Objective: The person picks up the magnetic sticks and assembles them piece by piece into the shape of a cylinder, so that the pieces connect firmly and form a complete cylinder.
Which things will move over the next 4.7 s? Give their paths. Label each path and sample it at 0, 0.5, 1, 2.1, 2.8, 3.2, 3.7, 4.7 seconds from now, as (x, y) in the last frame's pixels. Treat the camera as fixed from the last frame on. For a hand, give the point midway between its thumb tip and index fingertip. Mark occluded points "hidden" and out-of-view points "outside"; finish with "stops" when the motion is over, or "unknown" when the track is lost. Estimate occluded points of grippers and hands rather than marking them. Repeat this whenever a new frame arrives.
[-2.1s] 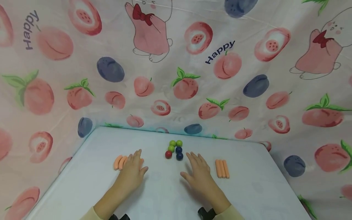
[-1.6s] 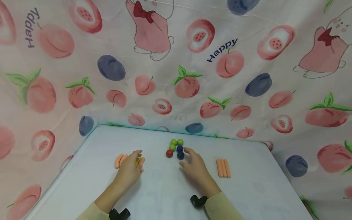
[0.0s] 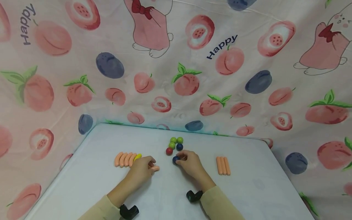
dark blue magnetic ball: (176, 160) (171, 166) (169, 168) (168, 168) (164, 170) (164, 173) (164, 176) (164, 182)
curved peach magnetic stick: (155, 169) (160, 170) (162, 169) (167, 181) (169, 182) (173, 182) (173, 183) (175, 187)
left hand: (159, 166) (163, 167) (163, 168) (165, 171) (167, 169) (167, 172) (157, 166) (139, 160)
right hand: (177, 159) (172, 164) (171, 166) (170, 167) (173, 171) (176, 183) (179, 183) (181, 184)

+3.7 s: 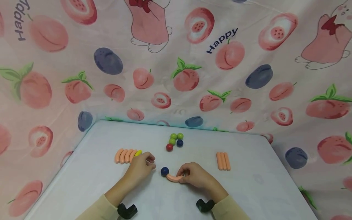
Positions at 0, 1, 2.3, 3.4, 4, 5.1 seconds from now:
dark blue magnetic ball: (164, 172) (165, 178) (162, 179) stops
curved peach magnetic stick: (174, 179) (175, 182) (174, 184) (172, 184) stops
curved yellow magnetic stick: (138, 154) (140, 154) (157, 166) stops
red magnetic ball: (169, 147) (169, 147) (169, 147) (169, 147) (169, 147) (168, 158)
left hand: (157, 162) (139, 157) (159, 165) stops
right hand: (179, 179) (181, 180) (178, 182) (177, 179) (172, 149) (168, 157)

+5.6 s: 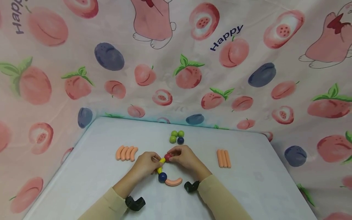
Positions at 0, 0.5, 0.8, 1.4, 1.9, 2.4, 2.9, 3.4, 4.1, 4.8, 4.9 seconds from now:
dark blue magnetic ball: (162, 177) (163, 178) (164, 179) (170, 178) (175, 179) (176, 179) (177, 179) (177, 177) stops
curved peach magnetic stick: (174, 183) (175, 182) (176, 181) (180, 173) (182, 171) (183, 170) (182, 168) (180, 164) (175, 162) stops
curved yellow magnetic stick: (160, 166) (158, 169) (158, 170) (159, 173) (163, 176) (164, 178) stops
red magnetic ball: (168, 157) (165, 158) (163, 158) (158, 161) (159, 164) (159, 166) (159, 167) (157, 171) stops
curved peach magnetic stick: (133, 154) (133, 154) (133, 154) (133, 154) (133, 154) (133, 154) (133, 154) (133, 154) (135, 151) (140, 154) (140, 154)
left hand: (163, 162) (167, 156) (166, 156) (161, 160) (162, 164) (162, 165) (162, 166) (159, 170) (137, 152) (138, 157) (137, 157)
right hand: (169, 156) (170, 156) (174, 156) (185, 163) (184, 164) (182, 166) (182, 162) (178, 158) (174, 157) stops

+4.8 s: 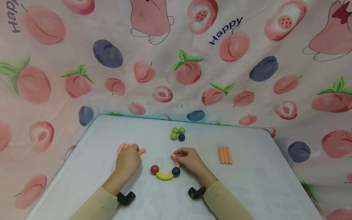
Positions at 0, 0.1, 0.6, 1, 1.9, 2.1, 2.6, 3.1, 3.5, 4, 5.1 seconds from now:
curved peach magnetic stick: (141, 152) (140, 152) hidden hidden hidden hidden hidden hidden (141, 150) (140, 152) (159, 155)
green magnetic ball: (174, 136) (174, 136) (174, 136) (174, 136) (164, 149) (166, 153) stops
left hand: (138, 154) (138, 155) (161, 143) (173, 138) (168, 149) (169, 152) (170, 152) (159, 148) (146, 145) (142, 150) (162, 154)

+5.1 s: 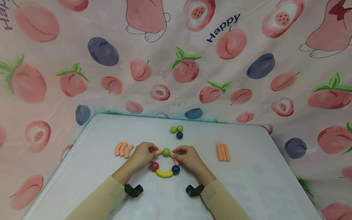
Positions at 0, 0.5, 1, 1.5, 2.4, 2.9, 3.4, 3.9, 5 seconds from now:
dark blue magnetic ball: (175, 169) (176, 169) (176, 168) (178, 167) (178, 166) (178, 166) (179, 166) (183, 166) hidden
curved yellow magnetic stick: (164, 174) (165, 174) (166, 175) (168, 175) (169, 176) (172, 177) (174, 178) (179, 178) (181, 179)
red magnetic ball: (155, 166) (155, 166) (155, 169) (157, 171) (157, 173) (159, 177) (161, 178) (167, 180) (170, 181)
curved peach magnetic stick: (157, 153) (157, 154) (158, 156) (157, 158) (156, 161) (155, 165) (156, 167) (160, 170) (162, 173)
green magnetic ball: (166, 152) (166, 152) (166, 152) (165, 152) (163, 153) (161, 156) (161, 157) (164, 159) (165, 161)
straight peach magnetic stick: (219, 152) (219, 152) (219, 152) (219, 152) (216, 151) (214, 151) (202, 151) (182, 151) (167, 152)
left hand: (161, 152) (161, 153) (161, 154) (159, 156) (157, 158) (156, 161) (157, 163) (161, 165) (169, 157)
right hand: (173, 154) (173, 153) (174, 153) (174, 152) (216, 147) (215, 151) (203, 150) (183, 150) (167, 152)

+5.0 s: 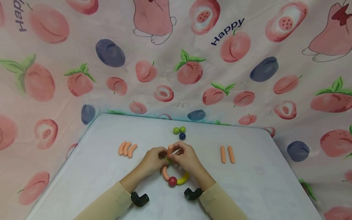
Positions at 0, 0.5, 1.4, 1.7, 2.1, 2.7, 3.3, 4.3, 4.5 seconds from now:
dark blue magnetic ball: hidden (187, 165) (183, 160) (182, 158) (181, 156) (179, 155) (178, 155) stops
curved peach magnetic stick: hidden (178, 159) (174, 156) (172, 155) (171, 155) stops
curved yellow magnetic stick: (184, 179) (185, 177) (184, 171) (184, 170) (185, 167) (184, 165) (184, 164) stops
red magnetic ball: (173, 182) (174, 181) (175, 178) (176, 178) (177, 176) (178, 175) (179, 175) (182, 174) (183, 173)
curved peach magnetic stick: (164, 173) (165, 172) (165, 172) (165, 173) (166, 172) (166, 173) (167, 174) (170, 176) (171, 176)
green magnetic ball: (168, 161) (168, 161) (164, 161) (163, 162) (162, 161) (161, 162) (161, 164) (162, 166) (163, 167)
straight peach magnetic stick: (170, 152) (170, 153) (165, 153) (164, 153) (164, 153) (163, 153) (162, 154) (164, 157) (164, 157)
straight peach magnetic stick: (223, 155) (223, 155) (222, 152) (216, 153) (199, 150) (185, 147) (181, 146) stops
left hand: (171, 158) (172, 159) (168, 159) (167, 159) (166, 159) (166, 159) (164, 162) (165, 166) (165, 166)
right hand: (170, 152) (190, 150) (223, 152) (218, 154) (199, 151) (184, 148) (180, 146) (199, 148) (209, 148)

